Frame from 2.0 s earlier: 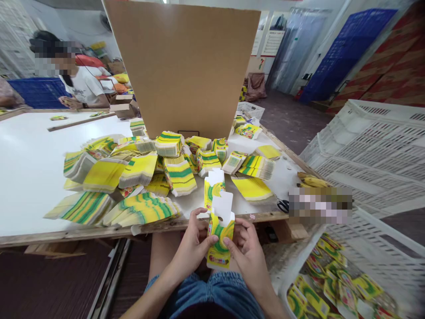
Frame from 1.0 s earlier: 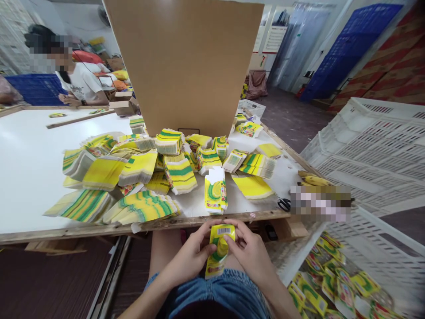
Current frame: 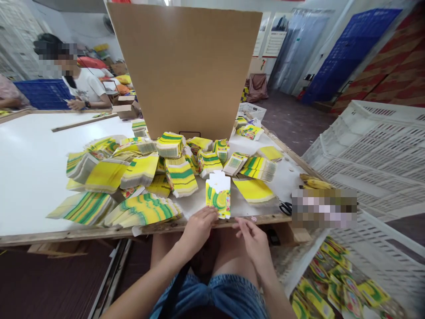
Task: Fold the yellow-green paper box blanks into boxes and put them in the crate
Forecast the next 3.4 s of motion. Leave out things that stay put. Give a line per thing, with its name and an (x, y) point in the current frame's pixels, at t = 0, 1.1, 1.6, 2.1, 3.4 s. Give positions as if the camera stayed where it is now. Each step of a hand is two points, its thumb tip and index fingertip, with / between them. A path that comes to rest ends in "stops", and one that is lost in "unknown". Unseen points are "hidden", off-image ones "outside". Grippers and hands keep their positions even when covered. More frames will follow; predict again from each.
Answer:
yellow-green paper box: (218, 198) (225, 233) (222, 260) (222, 255) hidden
yellow-green paper box: hidden (215, 192) (215, 192) (215, 192) (230, 231)
left hand: (217, 220)/(225, 218) (223, 234)/(214, 210) (223, 254)/(225, 227) (223, 248)/(224, 227) (228, 244)/(233, 231)
right hand: (238, 219)/(235, 220) (230, 239)/(236, 225) (237, 234)/(232, 225) (226, 240)/(225, 229) (233, 236)/(229, 236)

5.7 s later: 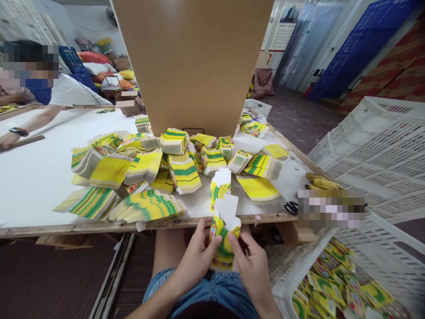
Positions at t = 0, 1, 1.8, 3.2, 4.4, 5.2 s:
yellow-green paper box: (225, 235) (224, 250) hidden hidden hidden hidden
yellow-green paper box: (220, 188) (220, 188) (223, 196) (224, 225) (231, 248) hidden
left hand: (222, 237)/(220, 221) (225, 249)/(228, 225) (224, 221)/(226, 202) (225, 223)/(229, 223) (233, 246)/(237, 224) (220, 214)/(225, 202)
right hand: (229, 237)/(226, 237) (227, 237)/(227, 225) (263, 230)/(258, 226) (230, 233)/(226, 233) (233, 236)/(232, 225) (311, 246)/(310, 239)

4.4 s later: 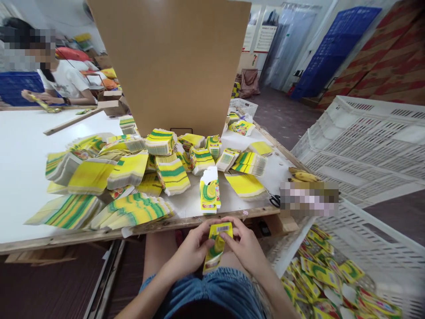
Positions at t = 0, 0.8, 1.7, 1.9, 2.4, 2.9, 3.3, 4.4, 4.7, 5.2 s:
yellow-green paper box: (210, 191) (208, 192) (230, 222) (214, 234) (216, 237) (213, 229) (212, 231) (211, 244) (217, 250) (351, 276)
left hand: (220, 243)/(224, 221) (209, 212)/(213, 200) (221, 237)/(220, 212) (213, 228)/(227, 222) (214, 240)/(229, 231) (214, 231)/(223, 219) (213, 224)/(215, 219) (217, 242)/(220, 219) (225, 247)/(224, 225) (209, 211)/(213, 202)
right hand: (221, 233)/(220, 222) (291, 236)/(290, 229) (238, 236)/(235, 228) (225, 239)/(223, 235) (226, 231)/(214, 225) (218, 237)/(218, 227) (218, 239)/(218, 246) (218, 233)/(219, 222) (225, 229)/(221, 223) (274, 240)/(275, 235)

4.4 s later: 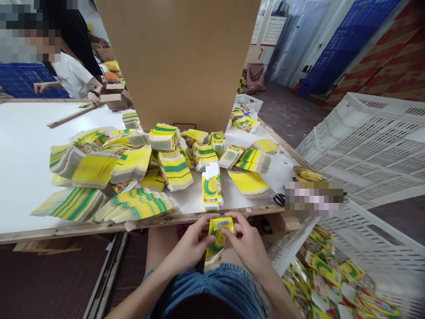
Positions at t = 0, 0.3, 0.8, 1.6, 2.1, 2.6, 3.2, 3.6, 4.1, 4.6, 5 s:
yellow-green paper box: (218, 242) (225, 249) (364, 279) hidden hidden hidden hidden hidden hidden hidden hidden
yellow-green paper box: (212, 186) (212, 186) (211, 189) (226, 231) (223, 224) (225, 248) (221, 240) (222, 239) (282, 242) hidden hidden
yellow-green paper box: hidden hidden hidden (213, 185) (213, 185) (213, 185) (213, 185) (213, 185) (213, 185) (235, 213) (230, 235)
left hand: (220, 239)/(223, 217) (229, 244)/(228, 222) (211, 207)/(216, 199) (221, 228)/(236, 222) (222, 221)/(222, 216) (223, 249)/(220, 225) (221, 240)/(225, 214) (225, 242)/(225, 214) (226, 225)/(227, 202) (220, 237)/(232, 233) (226, 241)/(241, 229)
right hand: (221, 230)/(222, 219) (228, 226)/(224, 220) (278, 238)/(279, 233) (234, 234)/(233, 229) (228, 231)/(228, 236) (235, 228)/(231, 233) (227, 229)/(225, 214) (226, 229)/(225, 214) (278, 232)/(275, 225) (238, 220)/(231, 219) (235, 240)/(236, 236)

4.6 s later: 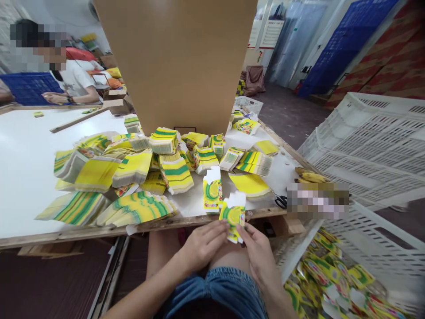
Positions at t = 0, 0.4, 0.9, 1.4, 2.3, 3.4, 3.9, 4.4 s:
yellow-green paper box: (233, 217) (226, 240) (214, 241) (210, 237) (206, 257) hidden hidden hidden
yellow-green paper box: (212, 191) (212, 191) (212, 191) (212, 191) (212, 191) (212, 193) (245, 219) (214, 239)
left hand: (221, 241)/(233, 237) (226, 245)/(242, 232) (219, 246)/(230, 230) (217, 231)/(221, 233) (216, 251)/(218, 228) (212, 210)/(216, 201) (224, 258)/(229, 236) (210, 237)/(222, 230)
right hand: (239, 223)/(232, 222) (236, 244)/(237, 240) (224, 242)/(226, 237) (224, 241)/(225, 240) (232, 230)/(222, 226) (285, 239)/(283, 231) (239, 231)/(237, 223) (223, 236)/(221, 231)

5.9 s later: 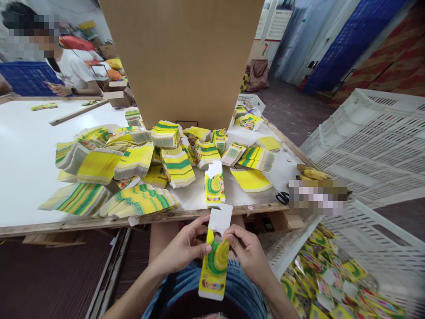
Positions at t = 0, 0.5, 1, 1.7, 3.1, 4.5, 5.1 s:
yellow-green paper box: (216, 253) (215, 246) (222, 249) (293, 254) hidden hidden hidden
yellow-green paper box: (214, 184) (214, 184) (214, 184) (214, 184) (219, 191) (216, 221) (220, 242)
left hand: (214, 250)/(216, 218) (216, 236)/(221, 221) (223, 239)/(222, 220) (244, 231)/(246, 214) (219, 217)/(224, 206) (211, 221)/(210, 216) (213, 246)/(208, 214)
right hand: (225, 234)/(224, 246) (220, 233)/(219, 222) (231, 229)/(229, 222) (288, 240)/(290, 242) (227, 202)/(227, 198) (216, 230)/(217, 236) (222, 229)/(219, 234)

